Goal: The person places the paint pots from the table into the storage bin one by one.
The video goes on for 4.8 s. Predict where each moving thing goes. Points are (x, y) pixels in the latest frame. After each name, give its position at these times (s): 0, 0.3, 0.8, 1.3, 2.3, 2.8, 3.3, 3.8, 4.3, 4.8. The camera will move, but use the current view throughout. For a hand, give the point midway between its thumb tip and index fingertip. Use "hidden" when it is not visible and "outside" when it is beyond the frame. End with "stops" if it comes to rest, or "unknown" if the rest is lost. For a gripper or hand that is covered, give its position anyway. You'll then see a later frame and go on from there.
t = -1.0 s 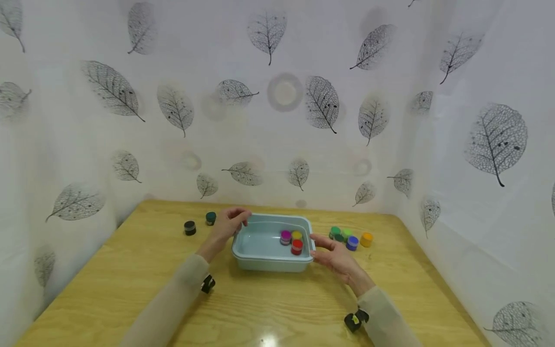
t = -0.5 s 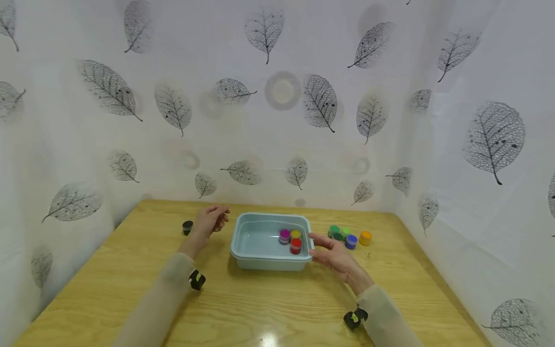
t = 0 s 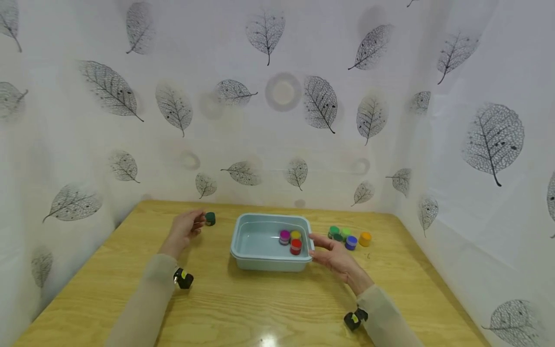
black paint pot: (189, 228) (189, 228) (189, 228) (190, 227) (192, 228) (195, 225) (211, 224) (226, 218) (239, 216) (256, 223)
left hand: (203, 211) (193, 214) (187, 218) (188, 223) (192, 226) (196, 222) (211, 219) (226, 215) (240, 214) (257, 221)

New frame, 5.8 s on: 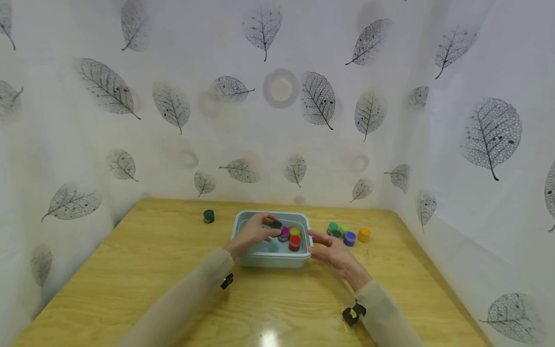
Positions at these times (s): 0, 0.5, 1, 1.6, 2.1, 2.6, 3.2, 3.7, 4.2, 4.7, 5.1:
black paint pot: (276, 228) (279, 234) (280, 242) stops
left hand: (279, 229) (282, 235) (283, 243) (283, 245) (281, 243) (280, 239) (278, 222) (263, 209) (241, 204) (229, 208) (217, 211)

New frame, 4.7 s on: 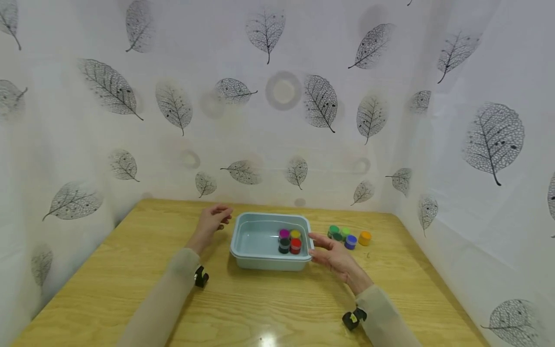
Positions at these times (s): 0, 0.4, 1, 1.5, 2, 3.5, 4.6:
dark teal paint pot: (209, 217) (209, 217) (210, 217) (209, 218) (210, 218) (213, 218) (229, 214)
left hand: (230, 209) (218, 213) (208, 212) (208, 214) (209, 217) (215, 216) (231, 210)

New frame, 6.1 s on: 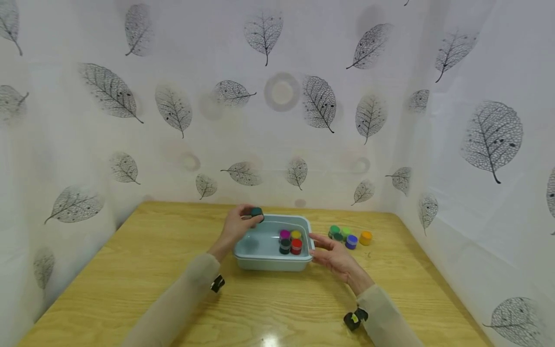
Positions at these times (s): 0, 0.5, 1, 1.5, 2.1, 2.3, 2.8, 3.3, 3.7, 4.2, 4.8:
dark teal paint pot: (257, 214) (269, 224) (272, 228) (274, 230) (271, 236) stops
left hand: (259, 213) (272, 224) (275, 228) (276, 230) (274, 238) (273, 238) (271, 236) (271, 235) (269, 225) (263, 225) (252, 231)

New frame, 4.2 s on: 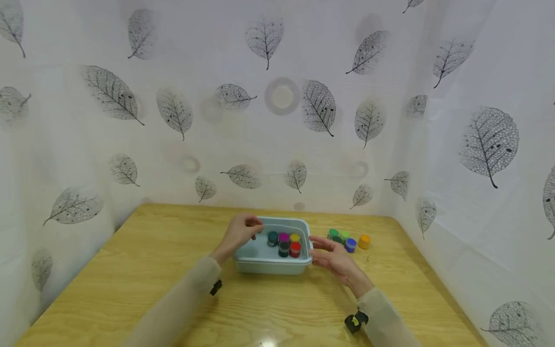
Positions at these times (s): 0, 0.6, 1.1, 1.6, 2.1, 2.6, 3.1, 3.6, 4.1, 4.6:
left hand: (262, 228) (251, 233) (237, 237) stops
right hand: (310, 245) (316, 243) (326, 240) (343, 232) (359, 229) (367, 233) (366, 237) (363, 240) (364, 238) (363, 234)

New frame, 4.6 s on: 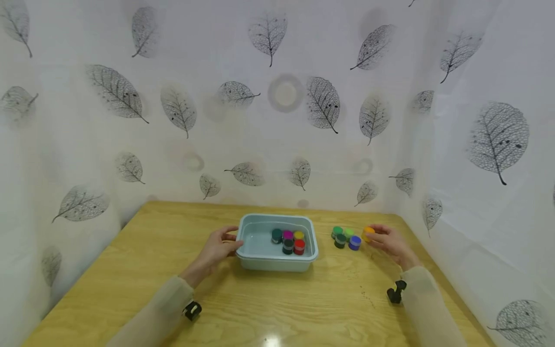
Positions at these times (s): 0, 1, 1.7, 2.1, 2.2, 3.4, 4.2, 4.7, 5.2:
orange paint pot: (369, 234) (332, 234) (302, 229) (293, 230) (290, 232) (278, 237) (278, 244) stops
right hand: (367, 231) (330, 232) (301, 227) (291, 229) (288, 230) (275, 237) (276, 242) stops

